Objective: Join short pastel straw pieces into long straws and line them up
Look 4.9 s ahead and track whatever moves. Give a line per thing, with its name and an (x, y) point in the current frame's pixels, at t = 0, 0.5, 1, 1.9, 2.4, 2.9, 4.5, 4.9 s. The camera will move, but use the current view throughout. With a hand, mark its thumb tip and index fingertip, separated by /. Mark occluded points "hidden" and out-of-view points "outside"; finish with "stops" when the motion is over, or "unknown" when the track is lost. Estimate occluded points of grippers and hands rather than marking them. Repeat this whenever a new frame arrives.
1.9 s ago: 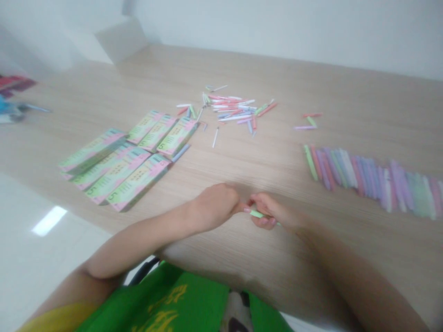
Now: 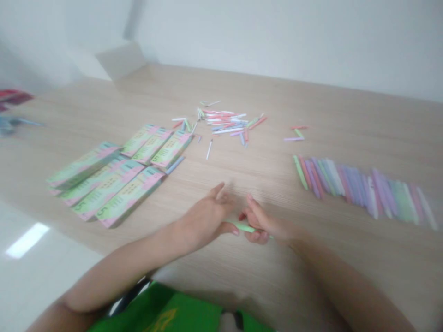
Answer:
light green straw: (245, 228) (243, 225) (243, 224) (243, 224) (246, 225) (246, 225) (301, 228) (304, 167)
left hand: (238, 234)/(237, 217) (237, 232)/(236, 212) (238, 228)/(237, 216) (245, 239)/(239, 208) (242, 239)/(239, 207) (237, 233)/(235, 215) (264, 227)/(263, 231) (230, 193)/(234, 189)
right hand: (248, 195)/(241, 224) (247, 193)/(240, 223) (247, 194)/(240, 224) (249, 193)/(241, 223) (240, 200)/(238, 223) (241, 200)/(238, 223) (269, 204)/(265, 216) (291, 173)/(296, 175)

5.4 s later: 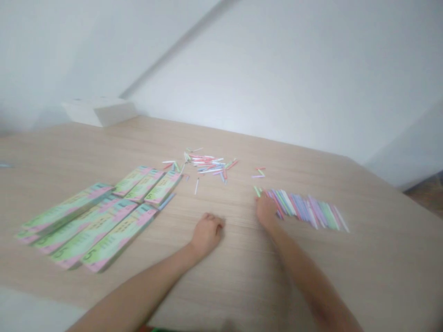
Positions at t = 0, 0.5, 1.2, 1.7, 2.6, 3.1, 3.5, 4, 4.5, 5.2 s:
thin white dark-tipped tube: (197, 185) (197, 185) (202, 188) (243, 200) stops
left hand: (217, 228)/(223, 230) (209, 209)/(207, 203) (193, 192)/(194, 191) (201, 189)/(201, 184) (202, 174)/(200, 172) (213, 164)/(214, 164) (218, 164)/(219, 163) (217, 165)/(218, 162) (233, 188)/(231, 183) (216, 197)/(214, 194)
right hand: (260, 198)/(264, 194) (251, 199)/(252, 196) (224, 198)/(224, 195) (217, 201)/(218, 194) (226, 198)/(225, 198) (232, 194)/(231, 194) (231, 194)/(230, 197) (229, 195)/(228, 198) unknown

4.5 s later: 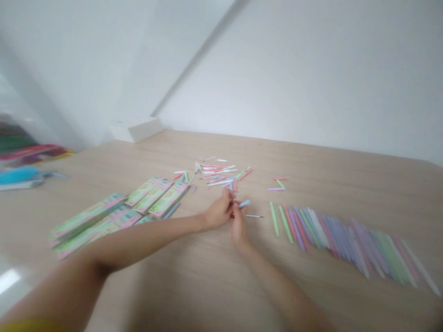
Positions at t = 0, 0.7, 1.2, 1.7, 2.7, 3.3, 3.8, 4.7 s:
pastel blue tube piece: (243, 204) (254, 202) (233, 212) (237, 209) (249, 203) (246, 211) (223, 235) (241, 212)
short pink tube piece: hidden hidden hidden hidden hidden (235, 208) (214, 227) hidden
left hand: (237, 205)/(235, 199) (221, 213)/(219, 209) (207, 187)/(209, 186) (214, 181)/(212, 179) unknown

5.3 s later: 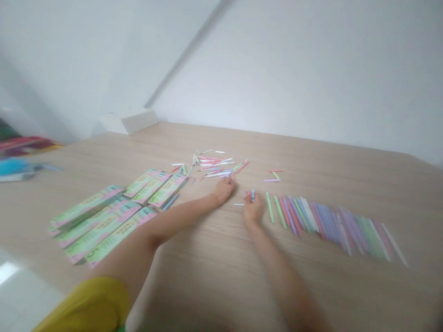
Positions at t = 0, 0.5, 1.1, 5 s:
pastel blue tube piece: (253, 196) (239, 204) (238, 203) hidden
left hand: (231, 187)/(235, 184) (226, 201)/(224, 205) (226, 207)/(227, 210) (219, 234)/(222, 209)
right hand: (249, 192)/(246, 193) (230, 198)/(228, 204) (227, 202)/(233, 210) unknown

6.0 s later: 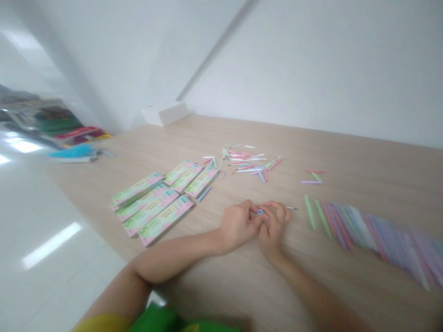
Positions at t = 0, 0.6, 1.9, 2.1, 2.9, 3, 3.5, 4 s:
pastel blue tube piece: (260, 212) (268, 208) (264, 210) (265, 208) (251, 218) (249, 217) (251, 217) (247, 217)
left hand: (264, 214)/(254, 213) (250, 188)/(243, 186) (240, 171)/(239, 169) (234, 172)/(236, 165) (225, 215)/(227, 215) (224, 214)/(226, 214) (226, 215)/(227, 213) (242, 215)/(241, 204)
right hand: (262, 218)/(255, 212) (265, 210)/(263, 214) (263, 212)/(259, 217) (265, 211)/(260, 214) (255, 218)/(251, 223) (256, 218)/(250, 222) (257, 217)/(251, 221) (253, 216)/(248, 219)

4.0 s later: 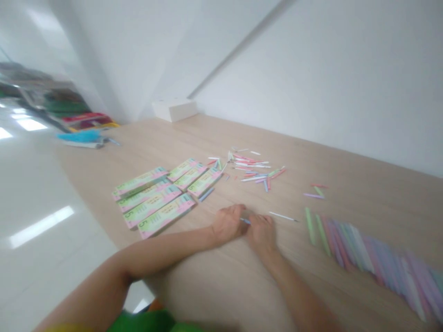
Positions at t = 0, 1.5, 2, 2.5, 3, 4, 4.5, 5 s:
pastel blue tube piece: (247, 222) (253, 219) (255, 217) (245, 220) (252, 218) (266, 224) hidden hidden
thin white dark-tipped tube: (242, 219) hidden (237, 195) (229, 202) (246, 205) (262, 219) (277, 214) (291, 210)
left hand: (244, 221)/(243, 209) (227, 210)/(222, 211) (233, 201)/(235, 202) (229, 204)/(236, 205) (252, 210)/(253, 211) (265, 217)/(263, 223) (253, 185)/(254, 180) (240, 180)/(245, 177)
right hand: (253, 223)/(249, 225) (254, 224)/(248, 223) (256, 221)/(251, 223) (252, 224)/(243, 220) (256, 223)/(249, 224) (264, 223)/(258, 224) unknown

